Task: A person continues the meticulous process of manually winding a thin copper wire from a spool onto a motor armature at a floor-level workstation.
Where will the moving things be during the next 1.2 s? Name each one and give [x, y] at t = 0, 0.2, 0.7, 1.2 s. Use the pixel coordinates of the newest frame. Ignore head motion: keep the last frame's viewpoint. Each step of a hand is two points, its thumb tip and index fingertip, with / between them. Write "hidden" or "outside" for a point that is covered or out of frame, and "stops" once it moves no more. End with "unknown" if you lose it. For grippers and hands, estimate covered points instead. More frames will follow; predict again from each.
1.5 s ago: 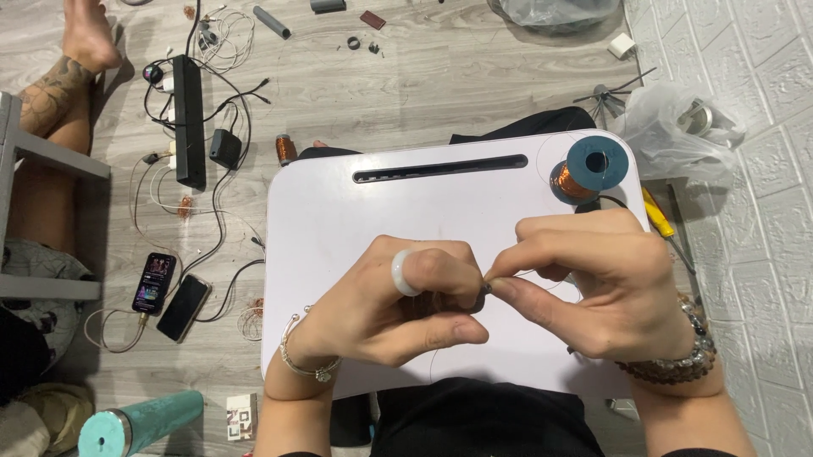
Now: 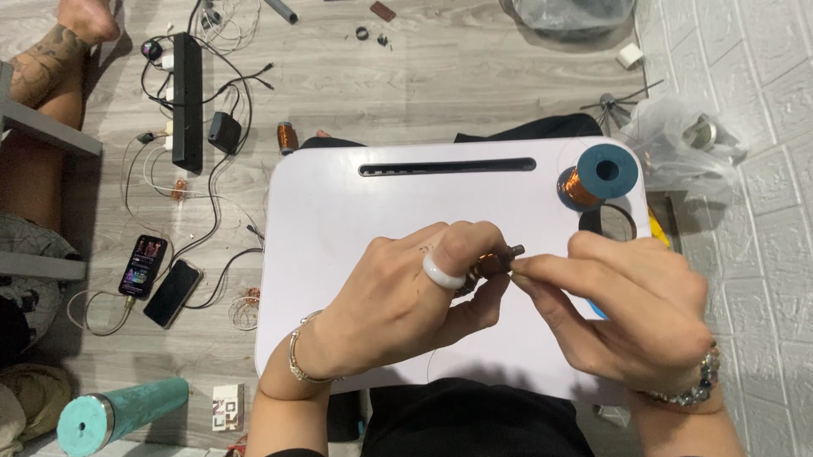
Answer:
small motor armature: [489, 265] [497, 266] [504, 263] [470, 284]
left hand: [483, 273]/[493, 244] [490, 264]/[496, 253] [480, 269]/[496, 270] [470, 290]/[470, 282]
right hand: [517, 265]/[524, 258] [524, 269]/[531, 258] [530, 282]/[529, 272] [512, 290]/[513, 277]

